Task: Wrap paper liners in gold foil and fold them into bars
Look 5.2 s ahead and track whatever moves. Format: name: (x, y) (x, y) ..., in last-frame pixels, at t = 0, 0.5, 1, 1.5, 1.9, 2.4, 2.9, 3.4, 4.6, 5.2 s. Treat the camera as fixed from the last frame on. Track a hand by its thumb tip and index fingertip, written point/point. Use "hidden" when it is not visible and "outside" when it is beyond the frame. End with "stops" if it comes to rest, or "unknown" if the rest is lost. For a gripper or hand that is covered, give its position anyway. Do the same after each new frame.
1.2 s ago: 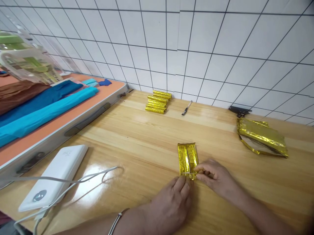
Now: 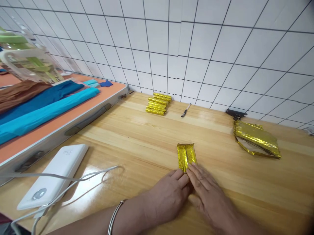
left hand: (188, 198)/(188, 191) (178, 211)/(189, 198) (180, 171)/(186, 147) (187, 179)/(187, 153) (171, 176)/(175, 150) (174, 183)/(181, 156) (173, 166)/(182, 154) (173, 163)/(182, 154) (172, 169)/(180, 164) (172, 167)/(176, 166)
right hand: (194, 192)/(188, 172) (195, 199)/(185, 173) (196, 178)/(187, 173) (196, 188)/(192, 166) (209, 184)/(215, 161) (197, 184)/(197, 162) (196, 174)/(195, 157) (198, 169)/(194, 156) (200, 175)/(195, 157) (205, 173)/(203, 156)

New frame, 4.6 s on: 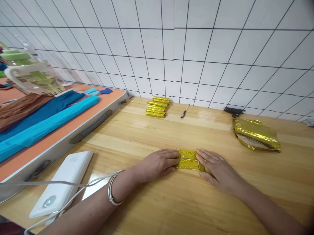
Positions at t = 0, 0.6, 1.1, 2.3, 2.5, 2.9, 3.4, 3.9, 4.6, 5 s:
left hand: (175, 169)/(182, 163) (175, 167)/(179, 165) (175, 167)/(179, 166) (177, 160)/(175, 164) (177, 160)/(175, 164) (177, 161)/(176, 163) (177, 161)/(177, 163) (175, 167)/(175, 168) (175, 164)/(177, 164) (176, 161)/(178, 160)
right hand: (203, 173)/(197, 156) (208, 171)/(205, 155) (208, 171)/(199, 163) (204, 168)/(204, 171) (203, 166)/(204, 169) (203, 166)/(203, 166) (203, 166)/(203, 166) (206, 168)/(201, 168) (206, 169)/(201, 168) (204, 165)/(202, 166)

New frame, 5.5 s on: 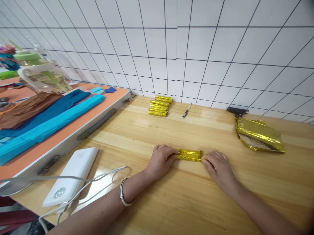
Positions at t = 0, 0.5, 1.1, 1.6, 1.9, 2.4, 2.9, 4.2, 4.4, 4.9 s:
left hand: (177, 155)/(178, 155) (175, 155)/(177, 157) (175, 157)/(178, 157) (185, 173)/(187, 169) (186, 181)/(187, 167) (187, 182)/(187, 164) (180, 181)/(183, 166) (193, 162)/(196, 151) (191, 162)/(191, 158) (187, 158)/(186, 159)
right hand: (205, 161)/(203, 162) (204, 158)/(201, 159) (203, 157)/(202, 159) (201, 164)/(195, 158) (197, 176)/(193, 162) (193, 174)/(190, 161) (203, 176)/(198, 163) (207, 155)/(200, 144) (207, 152)/(197, 143) (208, 155)/(199, 148)

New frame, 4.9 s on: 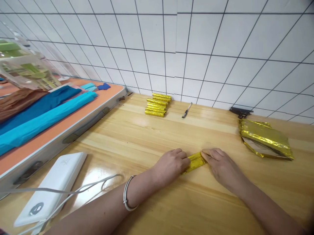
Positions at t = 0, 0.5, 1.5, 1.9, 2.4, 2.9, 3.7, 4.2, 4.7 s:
folded gold foil sheet: (194, 161) (196, 161) (194, 164) (195, 167) stops
left hand: (186, 166)/(185, 167) (183, 178)/(192, 167) (179, 175)/(182, 173) (180, 177)/(183, 175) (181, 178)/(186, 177) (180, 171)/(181, 171) (180, 172)/(180, 174) (180, 173)/(179, 176) (179, 180)/(180, 180)
right hand: (210, 163)/(200, 154) (210, 167)/(202, 155) (211, 167)/(205, 163) (212, 171)/(206, 168) (212, 170)/(207, 168) (210, 165)/(209, 170) (210, 168)/(209, 170) (211, 168)/(209, 169) (211, 171)/(208, 171)

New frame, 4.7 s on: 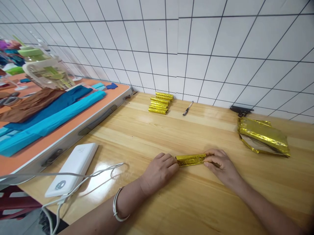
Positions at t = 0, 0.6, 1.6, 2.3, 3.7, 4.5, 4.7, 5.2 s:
left hand: (177, 168)/(178, 169) (176, 160)/(175, 158) (175, 161)/(180, 155) (178, 159)/(179, 158) (178, 160)/(180, 160) (179, 165)/(180, 164) (180, 163)/(181, 163) (180, 160)/(178, 161)
right hand: (207, 163)/(204, 163) (205, 160)/(204, 163) (207, 161)/(201, 153) (204, 157)/(198, 153) (205, 158)/(199, 156) (205, 161)/(199, 159) (204, 160)/(199, 158) (202, 160)/(200, 161)

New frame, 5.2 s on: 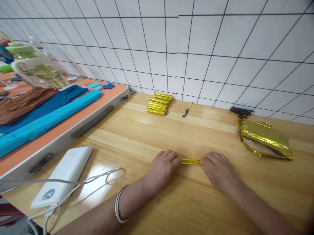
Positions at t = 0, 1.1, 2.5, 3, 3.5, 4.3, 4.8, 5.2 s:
folded gold foil sheet: (191, 162) (189, 161) (193, 167) (192, 167) (193, 169) (195, 171) (189, 163) (191, 162)
left hand: (180, 164)/(178, 166) (181, 161)/(179, 160) (178, 164)/(179, 167) (179, 164)/(179, 166) (176, 164)/(181, 165) (190, 171)/(187, 174) (183, 165)/(187, 162) (182, 164)/(182, 164)
right hand: (204, 165)/(201, 166) (200, 161)/(199, 161) (204, 169)/(203, 170) (208, 169)/(202, 172) (202, 178)/(201, 173) (200, 171)/(201, 177) (203, 167)/(200, 170) (204, 167)/(200, 167)

